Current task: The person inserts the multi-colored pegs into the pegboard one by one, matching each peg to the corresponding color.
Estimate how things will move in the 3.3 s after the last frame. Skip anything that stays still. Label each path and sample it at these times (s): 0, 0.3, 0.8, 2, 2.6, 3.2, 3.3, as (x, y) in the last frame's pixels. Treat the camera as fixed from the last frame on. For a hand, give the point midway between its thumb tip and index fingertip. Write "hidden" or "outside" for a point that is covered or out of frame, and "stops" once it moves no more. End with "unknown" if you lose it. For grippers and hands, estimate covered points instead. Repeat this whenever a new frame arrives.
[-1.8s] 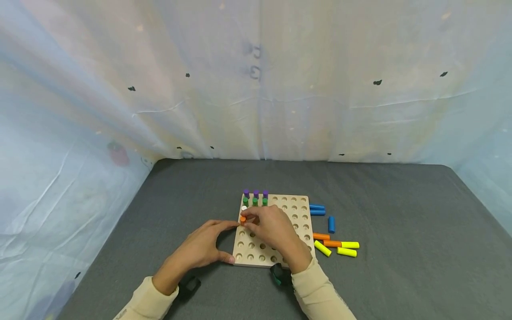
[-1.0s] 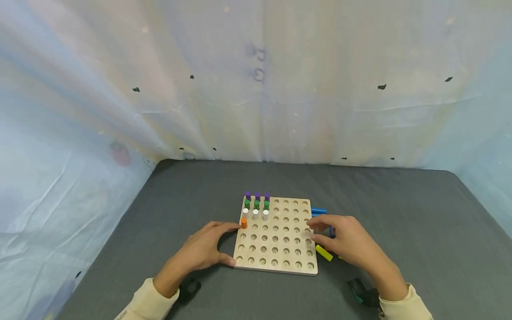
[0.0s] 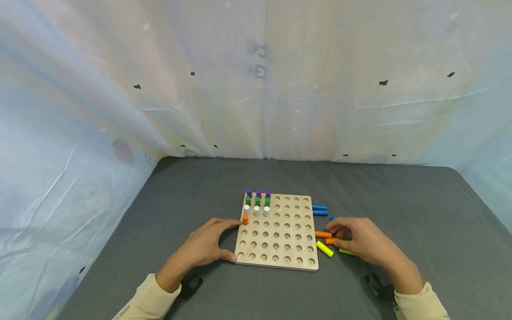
orange peg: (332, 241) (334, 237) (337, 234) (338, 220) (320, 213) (280, 214) hidden
right hand: (326, 241) (326, 237) (332, 236) (333, 223) (316, 217) (275, 218) unknown

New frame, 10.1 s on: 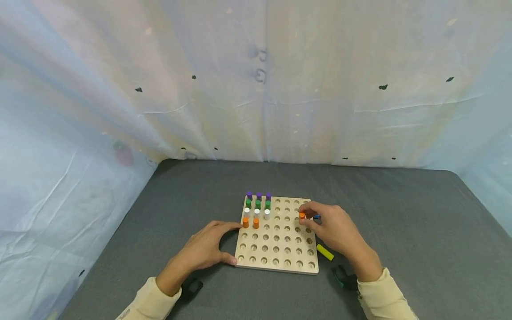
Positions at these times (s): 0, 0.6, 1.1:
orange peg: (302, 216) (268, 220) hidden
right hand: (296, 220) (262, 224) unknown

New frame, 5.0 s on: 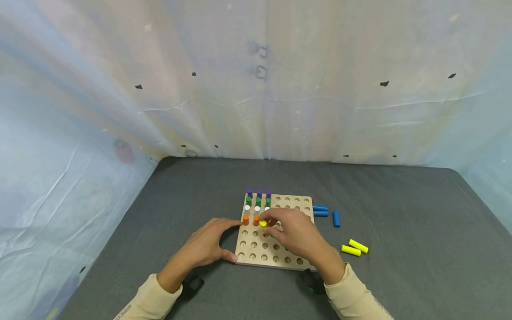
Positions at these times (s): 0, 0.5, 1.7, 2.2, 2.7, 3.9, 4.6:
yellow peg: (263, 224) (245, 228) stops
yellow peg: (358, 246) (358, 246) (358, 246) (358, 246) (356, 244) (358, 236) (356, 222)
right hand: (258, 228) (239, 229) (317, 233) (344, 245) (350, 248) (351, 238) (352, 224)

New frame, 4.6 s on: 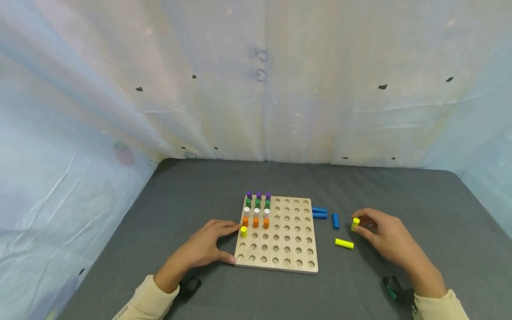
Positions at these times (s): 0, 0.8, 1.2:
yellow peg: (355, 224) (291, 219) hidden
right hand: (350, 226) (286, 220) unknown

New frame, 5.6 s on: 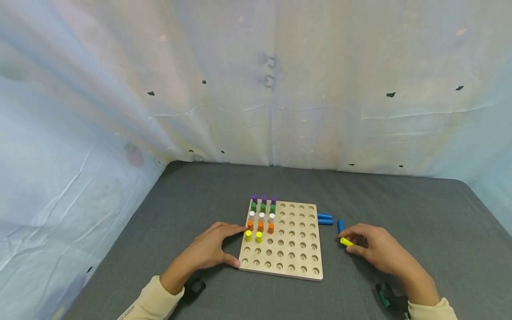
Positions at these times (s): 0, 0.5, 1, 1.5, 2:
yellow peg: (346, 243) (345, 239) (330, 236) (301, 228) hidden
right hand: (340, 246) (340, 243) (324, 238) (296, 229) unknown

